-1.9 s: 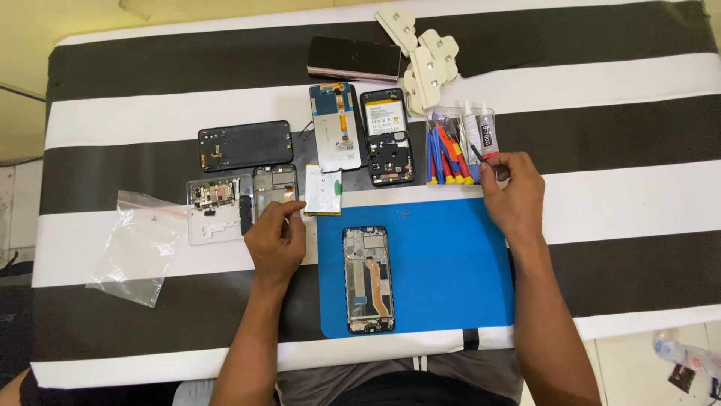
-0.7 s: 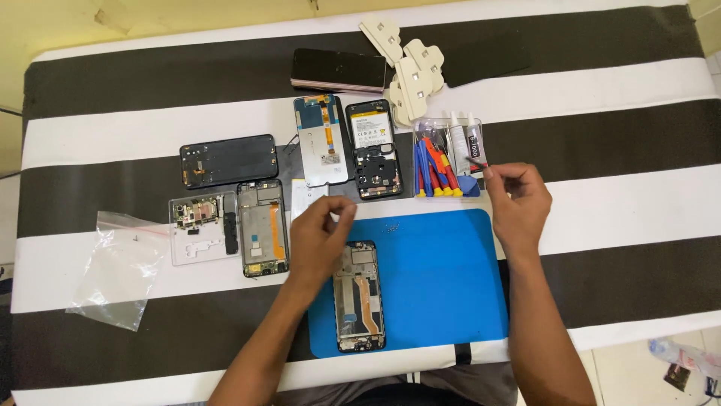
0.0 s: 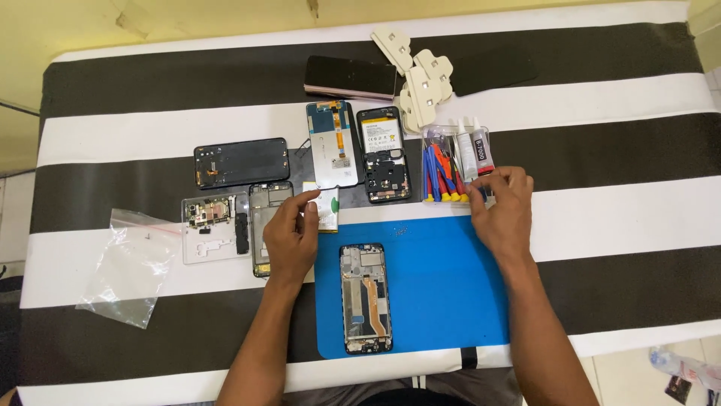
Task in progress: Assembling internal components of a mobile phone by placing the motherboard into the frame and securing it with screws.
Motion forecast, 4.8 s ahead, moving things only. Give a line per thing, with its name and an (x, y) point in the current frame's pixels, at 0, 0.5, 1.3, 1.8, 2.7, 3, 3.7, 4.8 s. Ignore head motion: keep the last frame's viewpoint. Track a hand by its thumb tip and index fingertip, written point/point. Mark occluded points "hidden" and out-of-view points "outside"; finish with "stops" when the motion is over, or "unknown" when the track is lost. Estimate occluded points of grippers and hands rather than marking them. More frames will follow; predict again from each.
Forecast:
phone mid-frame with copper flex cable: (366, 298) (366, 298) (367, 297) (370, 299) (360, 284) (364, 284) (367, 294) (362, 297)
red and yellow screwdriver: (458, 180) (458, 180) (458, 179) (463, 179) (469, 169) (485, 167) (494, 177) (438, 207)
left hand: (308, 202)/(316, 193) (314, 203)/(322, 193) (371, 302)/(341, 284) (352, 306)/(346, 305) (362, 274)/(376, 289) (369, 275)/(394, 275) (348, 296)/(344, 278) (395, 248)/(403, 246)
right hand: (471, 187)/(475, 188) (464, 195)/(472, 199) (463, 190)/(471, 200) (467, 189)/(473, 192) (470, 178)/(473, 162) (482, 166)/(484, 156) (492, 177)/(513, 160) (452, 197)/(463, 171)

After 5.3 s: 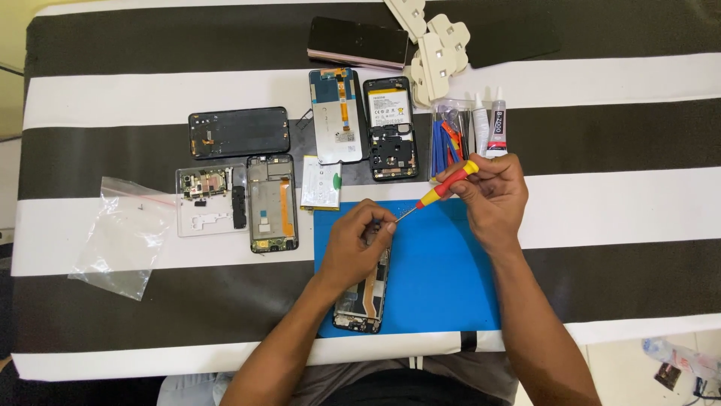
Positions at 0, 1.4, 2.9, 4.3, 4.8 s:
red and yellow screwdriver: (439, 191) (444, 195) (442, 206) stops
black plastic motherboard cover: (392, 152) (392, 152) (403, 114) (385, 111) (385, 111)
left hand: (392, 223)/(396, 222) (381, 159)/(386, 120) (378, 153)/(374, 140) (361, 158)/(373, 142) (385, 171)/(377, 146)
right hand: (459, 184)/(474, 156) (440, 209)/(435, 164) (424, 113)/(426, 102) (405, 164)/(400, 141) (400, 156)/(397, 145)

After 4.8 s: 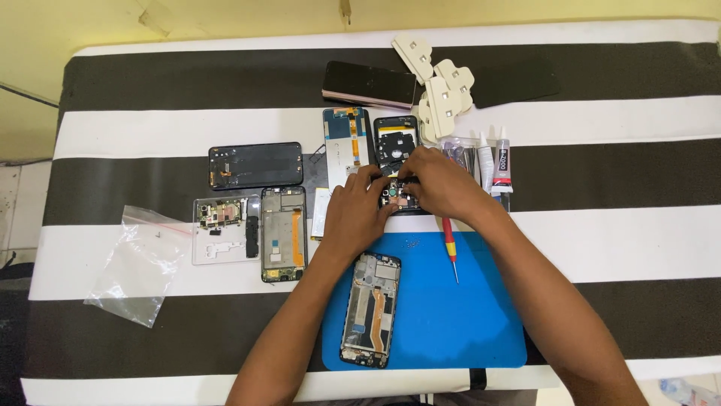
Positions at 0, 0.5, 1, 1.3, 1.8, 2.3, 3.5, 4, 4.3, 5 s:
phone motherboard: (400, 195) (404, 196) (400, 196) (400, 195) (403, 196) (403, 195) (409, 198) (381, 208) (372, 208) (366, 207)
small green fingerprint sensor with flex cable: hidden hidden hidden hidden hidden hidden (411, 240) (411, 240) (410, 238) (422, 223)
left hand: (394, 203)/(387, 179) (395, 205)/(386, 177) (396, 203)/(387, 178) (388, 197)/(384, 177) (389, 199)/(388, 182) (393, 204)/(385, 181) (389, 193)/(393, 184) (355, 203)/(354, 191) (348, 209)/(349, 196) (343, 209)/(345, 197)
right hand: (409, 190)/(406, 179) (420, 183)/(416, 172) (407, 185)/(403, 175) (405, 183)/(405, 180) (421, 187)/(417, 177) (423, 193)/(419, 178) (427, 205)/(425, 185) (426, 236)/(423, 231) (422, 239)/(423, 235) (425, 229)/(427, 228)

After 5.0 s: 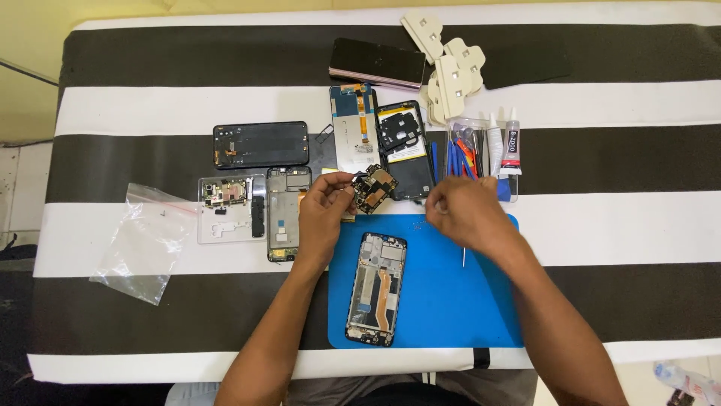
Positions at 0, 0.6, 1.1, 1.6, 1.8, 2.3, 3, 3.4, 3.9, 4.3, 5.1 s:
phone motherboard: (373, 188) (379, 193) (398, 202) (407, 207) (407, 214) (404, 212) (387, 246) (386, 247) (384, 241) (388, 235) (385, 228)
small green fingerprint sensor with flex cable: (429, 205) (417, 179) stops
left hand: (350, 189)/(352, 178) (357, 193)/(359, 181) (372, 203)/(375, 190) (383, 214)/(390, 204) (383, 212)/(389, 203) (381, 212)/(383, 208) (366, 236)/(372, 213) (365, 239)/(373, 221) (360, 234)/(362, 216) (364, 238)/(366, 226) (358, 230)/(354, 204)
right hand: (432, 211)/(433, 210) (430, 175)/(428, 172) (414, 214)/(413, 211) (422, 198)/(415, 199) (421, 199)/(410, 199) (418, 208)/(408, 194) (395, 231)/(385, 225) (396, 230)/(384, 225) (401, 228)/(390, 220) (406, 209)/(397, 204) (403, 223)/(397, 215)

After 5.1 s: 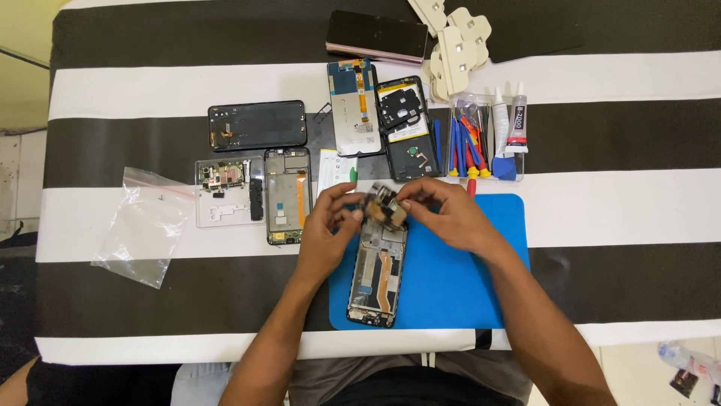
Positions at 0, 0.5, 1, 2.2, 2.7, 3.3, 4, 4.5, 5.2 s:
phone motherboard: (385, 209) (384, 223) (390, 224) (385, 222) (384, 229) (383, 233) (385, 235) (387, 234) (378, 232)
left hand: (358, 212)/(354, 185) (369, 229)/(360, 187) (375, 251)/(378, 204) (378, 266)/(386, 254) (373, 271)/(383, 262) (361, 258)/(375, 244) (366, 260)/(382, 238) (372, 240)/(386, 218) (353, 224)/(362, 213)
right hand: (404, 203)/(397, 196) (399, 210)/(394, 204) (410, 211)/(407, 205) (405, 215)/(401, 206) (401, 220)/(398, 212) (398, 223)/(393, 216) (403, 224)/(394, 220) (409, 223)/(396, 216) (406, 236)/(401, 236)

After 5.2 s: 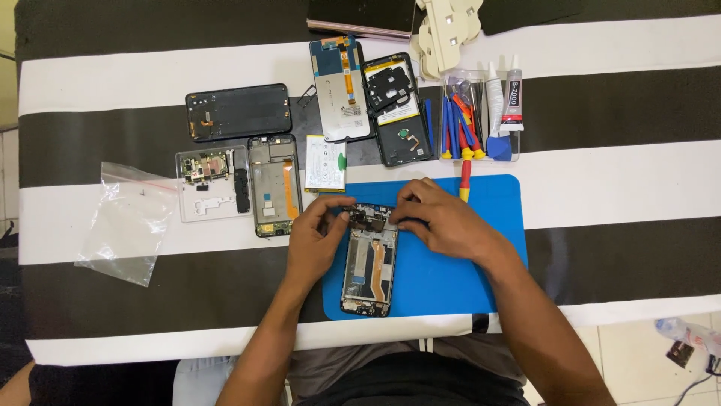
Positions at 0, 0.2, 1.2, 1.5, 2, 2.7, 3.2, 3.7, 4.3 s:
left hand: (343, 212)/(353, 200) (345, 213)/(354, 201) (362, 216)/(368, 204) (367, 220)/(375, 206) (371, 223)/(375, 206) (366, 222)/(368, 204) (366, 240)/(358, 198) (357, 250)/(345, 223) (346, 251)/(339, 230)
right hand: (399, 222)/(393, 223) (399, 224)/(397, 224) (407, 224)/(408, 231) (405, 228)/(405, 230) (401, 227)/(401, 225) (399, 262)/(397, 256) (405, 242)/(403, 242) (385, 247)/(380, 199) (383, 242)/(375, 204)

